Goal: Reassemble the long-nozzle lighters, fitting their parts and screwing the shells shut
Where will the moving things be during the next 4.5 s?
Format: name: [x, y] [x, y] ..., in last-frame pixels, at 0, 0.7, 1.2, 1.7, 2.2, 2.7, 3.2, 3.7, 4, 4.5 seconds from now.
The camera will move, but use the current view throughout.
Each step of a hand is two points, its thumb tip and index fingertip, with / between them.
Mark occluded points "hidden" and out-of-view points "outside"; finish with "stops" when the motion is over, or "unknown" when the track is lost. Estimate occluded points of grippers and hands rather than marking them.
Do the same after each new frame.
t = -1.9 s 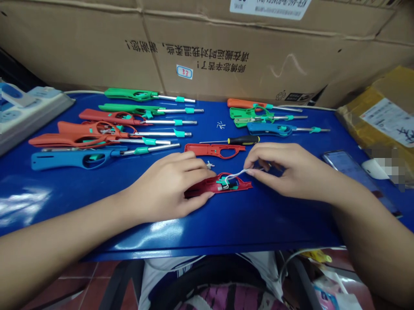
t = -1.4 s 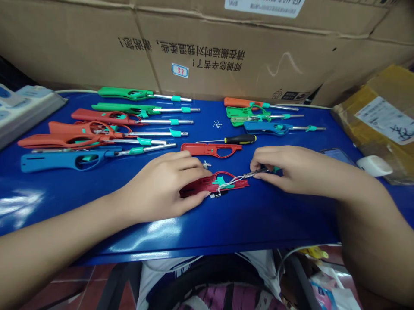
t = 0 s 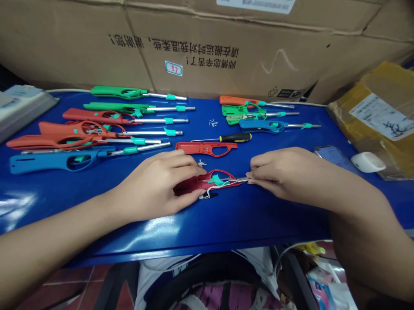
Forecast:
metal lighter nozzle with wires and igniter: [245, 179] [245, 182] [244, 181] [245, 181] [244, 178] [243, 178] [243, 179] [234, 182] [234, 182] [230, 184]
left hand: [202, 189]/[207, 177] [204, 201]/[201, 194] [203, 192]/[206, 187] [199, 182]/[206, 179] [198, 176]/[207, 173] [198, 179]/[207, 175] [200, 179]/[206, 176] [201, 178]/[207, 177] [200, 177]/[208, 178] [199, 178]/[205, 180]
right hand: [254, 176]/[265, 188] [231, 188]/[229, 183] [234, 186]/[232, 184] [235, 185]/[233, 185] [231, 180]/[230, 183] [231, 181]/[231, 183] [231, 180]/[229, 182] [235, 179]/[236, 183] [234, 176]/[235, 181] [231, 179]/[230, 183]

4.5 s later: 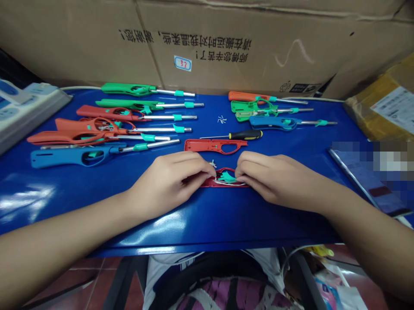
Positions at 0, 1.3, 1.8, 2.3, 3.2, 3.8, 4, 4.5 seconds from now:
metal lighter nozzle with wires and igniter: [241, 183] hidden hidden hidden hidden hidden hidden [250, 174]
left hand: [209, 176]/[215, 178] [212, 181]/[220, 178] [212, 184]/[222, 175] [212, 183]/[225, 173] [212, 183]/[226, 172] [205, 186]/[216, 179] [206, 186]/[213, 181] [202, 184]/[206, 184]
right hand: [241, 178]/[240, 182] [239, 182]/[240, 186] [242, 181]/[242, 186] [243, 180]/[245, 185] [241, 180]/[240, 184] [242, 179]/[239, 183] [241, 177]/[237, 181] [232, 173]/[232, 178]

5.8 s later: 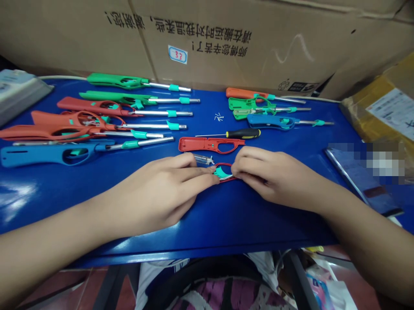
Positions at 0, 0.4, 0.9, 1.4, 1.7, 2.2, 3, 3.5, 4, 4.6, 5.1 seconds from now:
metal lighter nozzle with wires and igniter: [251, 172] [250, 169] [262, 157] [245, 166] [247, 166] [256, 151] [267, 154] [254, 169] [255, 170] [260, 168] [260, 170]
right hand: [240, 175]/[235, 179] [243, 181]/[232, 181] [242, 192]/[230, 181] [249, 175]/[242, 175] [248, 179]/[243, 176] [249, 179]/[239, 173] [245, 175]/[246, 176] [251, 173]/[249, 176] [249, 172]/[250, 174] [259, 168]/[254, 171] [254, 170]/[254, 173]

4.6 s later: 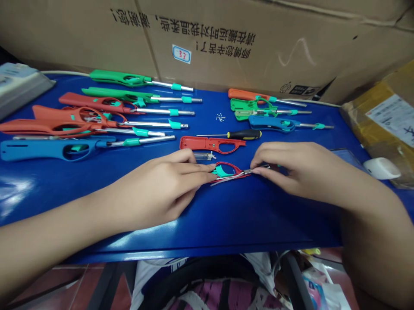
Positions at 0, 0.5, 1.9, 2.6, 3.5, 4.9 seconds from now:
metal lighter nozzle with wires and igniter: [260, 169] [261, 171] [261, 168] [250, 175] [248, 177] [255, 175]
left hand: [203, 188]/[222, 181] [203, 189]/[221, 181] [201, 188]/[222, 181] [195, 189]/[223, 179] [194, 189]/[222, 179] [194, 192]/[220, 180]
right hand: [259, 169]/[254, 172] [254, 171]/[254, 174] [246, 170]/[248, 175] [238, 181]/[238, 181] [235, 178]/[240, 182] [244, 180]/[238, 183]

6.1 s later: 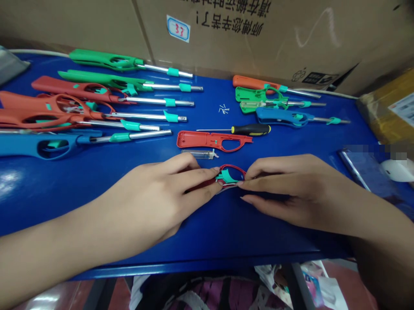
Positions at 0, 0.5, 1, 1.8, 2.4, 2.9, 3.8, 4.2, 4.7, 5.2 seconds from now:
metal lighter nozzle with wires and igniter: hidden hidden hidden hidden [280, 175] [283, 180] [310, 180] [308, 176] [308, 172] [305, 173]
left hand: [195, 198]/[226, 186] [195, 196]/[226, 187] [193, 198]/[225, 186] [195, 197]/[230, 182] [207, 192]/[226, 179] [203, 190]/[223, 173] [206, 173]/[207, 159] [196, 157]/[193, 155] [200, 164]/[191, 158] [207, 159]/[199, 177]
right hand: [251, 200]/[241, 196] [250, 201]/[238, 196] [249, 198]/[240, 196] [254, 189]/[253, 197] [259, 176]/[253, 178] [256, 180]/[250, 178] [236, 173]/[238, 167] [237, 182]/[233, 181] [237, 181]/[236, 183] [242, 177]/[243, 179]

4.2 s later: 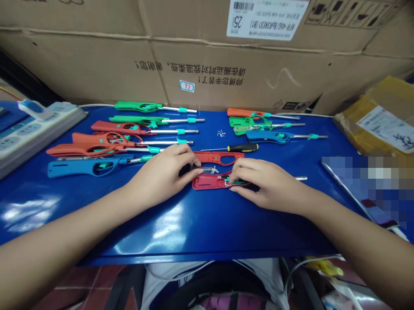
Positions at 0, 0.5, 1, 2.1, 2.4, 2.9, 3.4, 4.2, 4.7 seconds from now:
clear lighter gas tank: [204, 171] [204, 172] [209, 171] [211, 181] [212, 182] stops
left hand: [202, 170]/[199, 169] [205, 175]/[198, 171] [209, 169]/[204, 184] [214, 175]/[207, 194] [213, 176]/[207, 196] stops

